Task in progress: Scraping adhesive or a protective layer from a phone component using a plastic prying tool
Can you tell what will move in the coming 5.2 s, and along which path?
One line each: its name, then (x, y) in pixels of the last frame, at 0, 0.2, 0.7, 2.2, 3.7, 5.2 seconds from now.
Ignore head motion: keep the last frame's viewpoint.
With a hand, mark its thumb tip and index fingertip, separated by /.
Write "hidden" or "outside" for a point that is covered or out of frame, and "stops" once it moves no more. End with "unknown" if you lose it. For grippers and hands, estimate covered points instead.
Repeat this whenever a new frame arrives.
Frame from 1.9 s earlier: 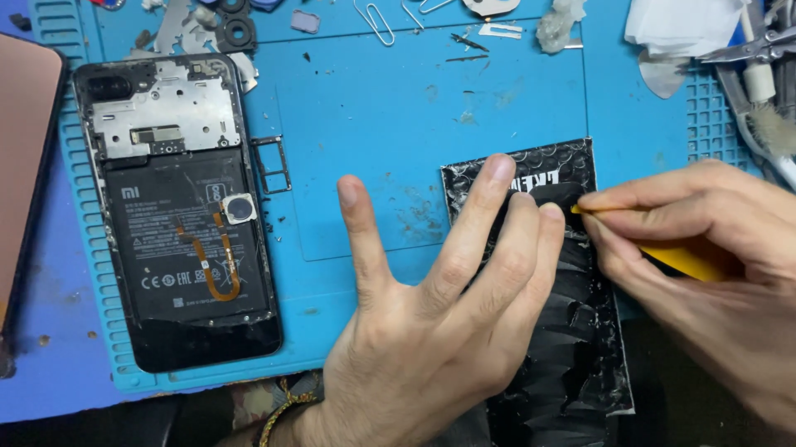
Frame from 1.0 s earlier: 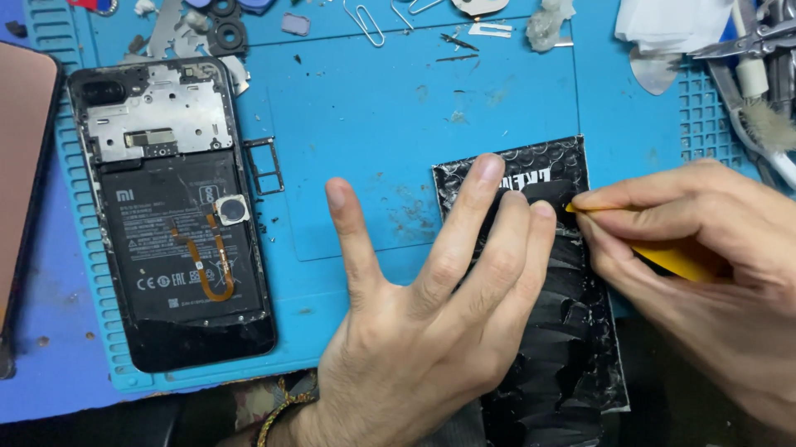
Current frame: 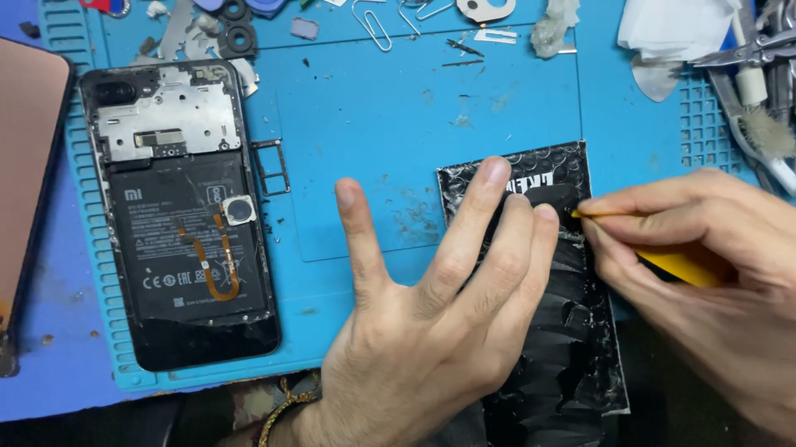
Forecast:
yellow plastic prying card: (672, 261) (677, 265) (744, 233) (744, 247) outside hidden
black phone screen panel: (545, 325) (548, 325) (549, 329) (436, 258) hidden (532, 311)
black bubble wrap pouch: (544, 286) (544, 286) (544, 286) (450, 246) hidden (507, 244)
left hand: (537, 257)/(548, 205) (541, 253)/(550, 206) (543, 252)/(553, 207) (449, 436)/(463, 427) unknown
right hand: (581, 235)/(608, 237) (583, 240)/(611, 239) (657, 208)/(674, 212) (684, 221)/(731, 218) (791, 275)/outside unknown

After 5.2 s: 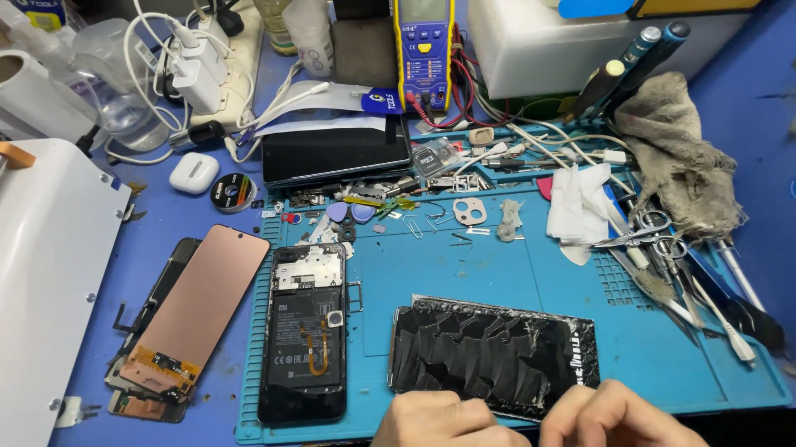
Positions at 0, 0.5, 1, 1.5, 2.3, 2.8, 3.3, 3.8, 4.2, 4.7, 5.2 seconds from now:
yellow plastic prying card: hidden hidden (571, 445) (568, 442) (583, 400) (562, 320) (553, 326) (547, 323) (545, 325) stops
black phone screen panel: (483, 360) (483, 362) (478, 364) (476, 363) (481, 345) (476, 332) (473, 342) (472, 339) (474, 340) stops
left hand: (517, 445)/outside outside/(522, 444) outside outside/(526, 443) (527, 415)/(528, 416) (530, 368)/(504, 313) (520, 362)/(504, 328) (514, 360)/(500, 329) (509, 363)/(501, 332) (504, 357)/(498, 339) (508, 362)/(504, 339)

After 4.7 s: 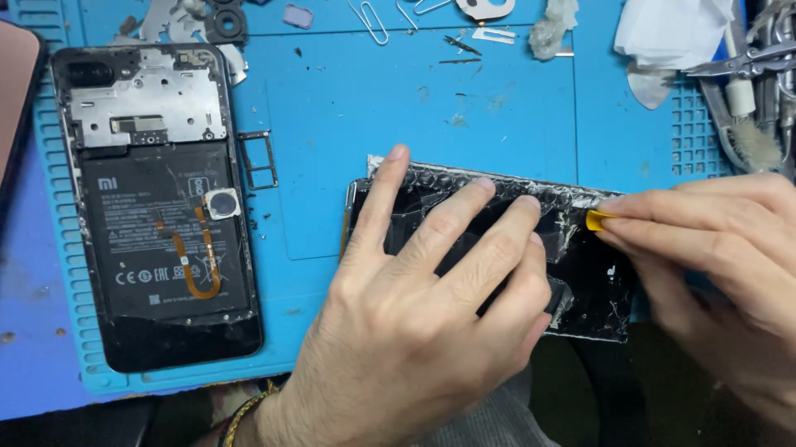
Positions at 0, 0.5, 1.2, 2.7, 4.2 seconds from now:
yellow plastic prying card: (596, 220) (597, 228) (638, 232) (621, 231) (598, 221)
black phone screen panel: (483, 257) (488, 268) (517, 286) (495, 267) (485, 259)
left hand: (536, 283)/(530, 254) (545, 295)/(548, 258) (619, 313)/(594, 271) (560, 293)/(561, 265) (557, 304)/(550, 252)
right hand: (607, 235)/(610, 221) (603, 241)/(615, 229) (647, 263)/(623, 246) (628, 252)/(637, 231) (606, 245)/(616, 233)

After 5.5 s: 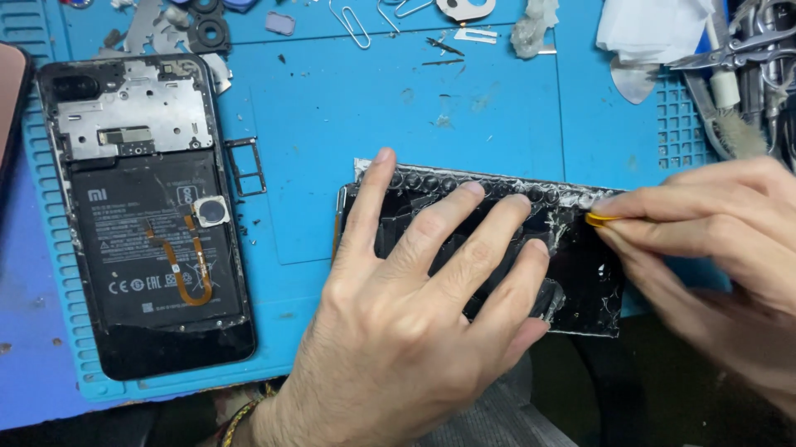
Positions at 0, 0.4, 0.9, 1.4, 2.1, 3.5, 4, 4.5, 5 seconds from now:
yellow plastic prying card: (598, 219) (578, 217) (579, 217) (581, 218) (577, 217) (593, 226) (590, 225) (597, 225) (587, 223)
right hand: (600, 243)/(614, 231) (588, 240)/(599, 227) stops

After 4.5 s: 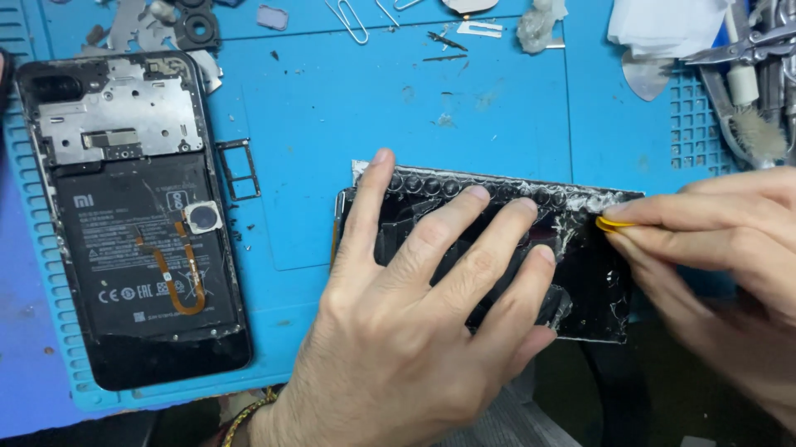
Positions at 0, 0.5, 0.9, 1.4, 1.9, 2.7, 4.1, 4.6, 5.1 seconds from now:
yellow plastic prying card: (609, 225) (598, 223) (593, 219) (595, 221) (591, 221) (612, 220) (598, 219) (585, 218) (589, 229)

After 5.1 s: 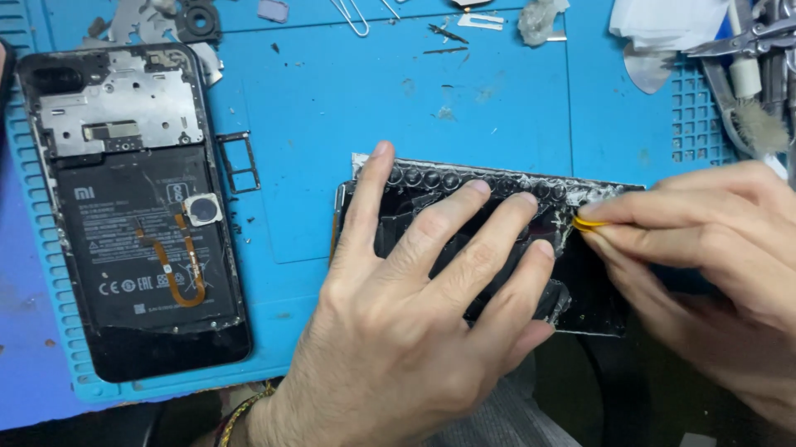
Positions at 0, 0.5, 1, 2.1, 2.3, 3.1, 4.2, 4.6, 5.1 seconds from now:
right hand: (595, 242)/(611, 235) (590, 244)/(607, 235) (591, 249)/(607, 235) (598, 259)/(610, 241) (593, 257)/(605, 237) (592, 255)/(610, 242) stops

